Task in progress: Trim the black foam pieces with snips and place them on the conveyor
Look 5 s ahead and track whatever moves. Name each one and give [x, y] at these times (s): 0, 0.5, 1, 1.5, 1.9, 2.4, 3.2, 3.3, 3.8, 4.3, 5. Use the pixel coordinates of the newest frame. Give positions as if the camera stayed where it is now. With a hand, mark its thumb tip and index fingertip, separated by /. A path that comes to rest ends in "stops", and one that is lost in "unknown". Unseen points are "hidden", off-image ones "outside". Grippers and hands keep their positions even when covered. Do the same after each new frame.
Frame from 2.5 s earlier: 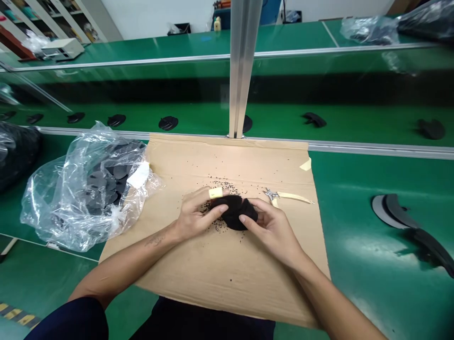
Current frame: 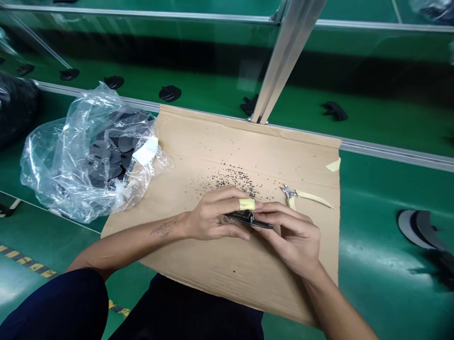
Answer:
cream-handled snips: [293, 195] [293, 195] [293, 195] [293, 195] [277, 205] [273, 210] [270, 211] [271, 211] [273, 203] [266, 221] [277, 209]
black layered foam piece: [249, 220] [239, 229] [245, 223] [235, 194] [236, 196] [237, 199] [237, 200] [238, 202] [238, 199] [241, 203] [251, 208]
left hand: [252, 234]/[260, 212] [252, 219]/[255, 221] [251, 226]/[259, 221] [247, 198]/[246, 187] [248, 204]/[251, 192] [248, 205]/[252, 195] [248, 208]/[252, 198] [249, 209]/[252, 197] [247, 204]/[256, 187] [246, 204]/[249, 198] [238, 202]/[259, 194]
right hand: [255, 220]/[252, 219] [255, 224]/[255, 218] [257, 224]/[260, 223] [284, 206]/[297, 189] [272, 210]/[269, 188] [267, 211]/[269, 197] [262, 214]/[260, 200] [263, 213]/[261, 200] [268, 204]/[270, 193] [262, 213]/[259, 206] [273, 205]/[270, 194]

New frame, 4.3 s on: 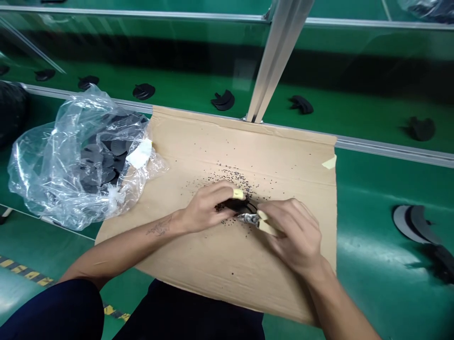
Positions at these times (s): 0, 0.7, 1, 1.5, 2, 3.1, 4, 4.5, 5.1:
cream-handled snips: [262, 222] [273, 209] [272, 211] [271, 211] [271, 213] [283, 192] [287, 199] [293, 199] [293, 199]
black layered foam piece: [236, 205] [246, 210] [247, 212] [247, 215] [248, 215] [194, 78] [175, 83] [164, 85] [164, 85]
black curved foam piece: [223, 100] [223, 100] [223, 100] [223, 100] [223, 100] [223, 100] [215, 88] [268, 207] [263, 213]
left hand: [242, 205]/[245, 199] [234, 203]/[254, 195] [235, 203]/[256, 196] [233, 203]/[256, 198] [236, 204]/[258, 198] [188, 81]/[190, 89] [203, 87]/[199, 87] [245, 191]/[240, 185] [133, 137]/[128, 129]
right hand: [258, 213]/[255, 206] [270, 205]/[266, 194] [270, 205]/[266, 197] [273, 202]/[269, 200] [276, 202]/[270, 200] [282, 191]/[284, 184] [280, 196]/[284, 191] [265, 210]/[264, 182] [259, 204]/[253, 195]

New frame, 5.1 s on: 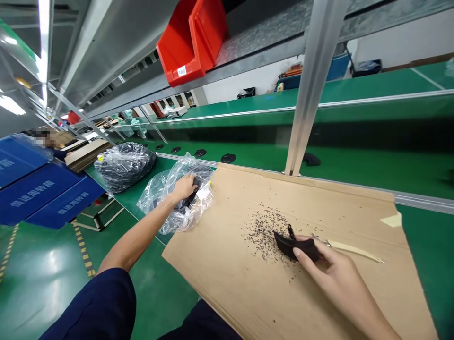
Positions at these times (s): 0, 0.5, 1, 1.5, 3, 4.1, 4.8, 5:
black curved foam piece: [296, 247] [296, 250] [298, 256] [292, 256] [281, 259] [279, 258] [280, 255] [273, 239]
dark oval foam disc: [189, 196] [221, 196] [282, 245] [282, 249] [278, 257] [273, 258] [276, 255] [271, 240]
left hand: [200, 184]/[198, 180] [221, 191]/[221, 181] [280, 241]/[283, 227] [282, 248]/[282, 234] [284, 257]/[294, 246] [281, 247]/[285, 254] [288, 263]/[293, 253] [283, 247]/[287, 238]
right hand: [294, 246]/[289, 239] [293, 245]/[289, 237] [289, 254]/[283, 249] [288, 251]/[286, 259] [291, 264]/[278, 237] [286, 258]/[276, 242] [294, 260]/[296, 248] [315, 264]/[326, 242]

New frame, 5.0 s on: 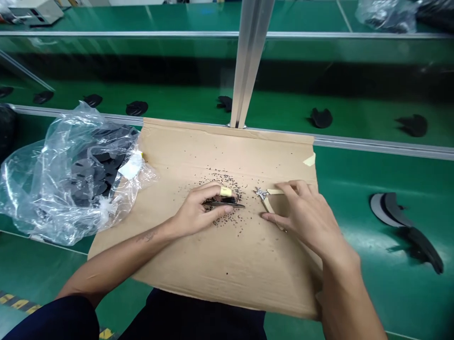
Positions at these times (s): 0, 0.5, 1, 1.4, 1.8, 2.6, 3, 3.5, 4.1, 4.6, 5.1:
cream-handled snips: [267, 196] [255, 193] [266, 195] [256, 206] [253, 208] [256, 201] [256, 199] [241, 233] [256, 207] [256, 207] [255, 211]
black curved foam piece: [223, 202] [221, 203] [218, 200] [216, 200] [214, 202] [214, 206] [218, 198] [229, 209] [229, 204] [230, 209] [230, 212]
dark oval foam disc: [221, 203] [218, 204] [215, 200] [213, 201] [211, 203] [212, 207] [215, 199] [227, 210] [226, 206] [227, 210] [227, 213]
left hand: [234, 207]/[238, 197] [233, 207]/[241, 192] [231, 201]/[233, 192] [232, 208]/[235, 196] [231, 209]/[236, 197] [232, 210]/[238, 192] [228, 201]/[232, 189] [226, 202]/[238, 200] [227, 208]/[234, 199] [227, 209]/[237, 200] [228, 209]/[239, 202]
right hand: [261, 208]/[270, 186] [258, 199]/[259, 182] [262, 203]/[260, 182] [250, 211]/[247, 193] [250, 211]/[248, 196] [252, 203]/[252, 192] [247, 205]/[251, 191] [244, 218]/[238, 213] [256, 204]/[252, 196] [256, 201]/[253, 198] [262, 199]/[256, 201]

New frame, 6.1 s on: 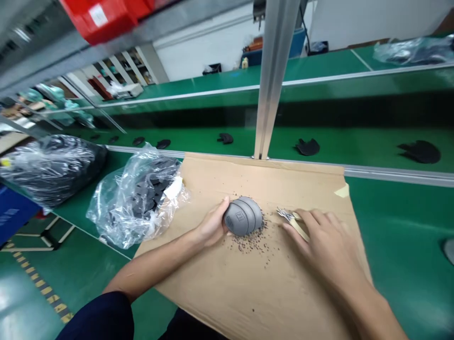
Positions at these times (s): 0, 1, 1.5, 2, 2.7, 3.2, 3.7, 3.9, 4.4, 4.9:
cream-handled snips: [293, 220] [304, 226] [299, 224] stops
black curved foam piece: [248, 215] [209, 169] [193, 150] stops
dark oval foam disc: [238, 218] [205, 170] [192, 149] stops
black curved foam piece: [226, 139] [223, 138] [260, 224] [266, 244] [267, 254] [262, 243] [260, 245] [257, 238] [252, 243] [251, 243]
dark oval foam disc: hidden hidden hidden [162, 184] [247, 233] [251, 237] [255, 250] [253, 242] [251, 248] [249, 249]
left hand: [231, 195]/[247, 209] [218, 140]/[216, 136] [242, 203]/[247, 204] [170, 178]/[167, 178] [247, 230]/[250, 217] [254, 232]/[261, 219] [257, 239]/[266, 225] [259, 245]/[261, 222] [258, 249]/[266, 234] [259, 258]/[267, 239]
right hand: [287, 221]/[293, 214] [299, 224]/[304, 219] [270, 236]/[268, 207] [263, 236]/[264, 233] [260, 247]/[261, 245] [259, 243]/[261, 247] [257, 241]/[263, 251] [260, 244]/[256, 241] [264, 249]/[257, 250] [261, 250]/[255, 251]

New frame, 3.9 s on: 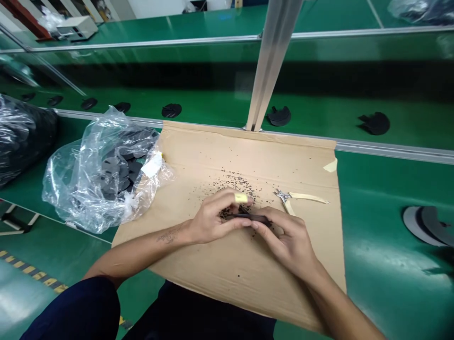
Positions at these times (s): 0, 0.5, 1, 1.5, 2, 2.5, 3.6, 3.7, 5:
cream-handled snips: [289, 199] [289, 199] [289, 199] [289, 199] [270, 208] [268, 213] [271, 205] [275, 203] [271, 213]
black curved foam piece: [252, 219] [246, 225] [246, 226] [235, 204] [235, 201] [233, 205] [234, 204] [236, 205] [249, 211]
dark oval foam disc: [245, 219] [242, 226] [241, 227] [233, 207] [233, 203] [232, 208] [231, 207] [233, 207] [245, 215]
left hand: [251, 222]/[255, 200] [250, 227]/[260, 213] [251, 238]/[260, 218] [244, 210]/[248, 195] [244, 208]/[246, 198] [243, 212]/[248, 200] [242, 207]/[249, 195] [245, 210]/[248, 198] [242, 210]/[256, 203]
right hand: [252, 221]/[247, 218] [255, 225]/[248, 227] [252, 226]/[246, 228] [273, 209]/[280, 187] [266, 215]/[262, 196] [263, 216]/[261, 200] [265, 207]/[267, 197] [262, 210]/[267, 197] [270, 209]/[265, 204]

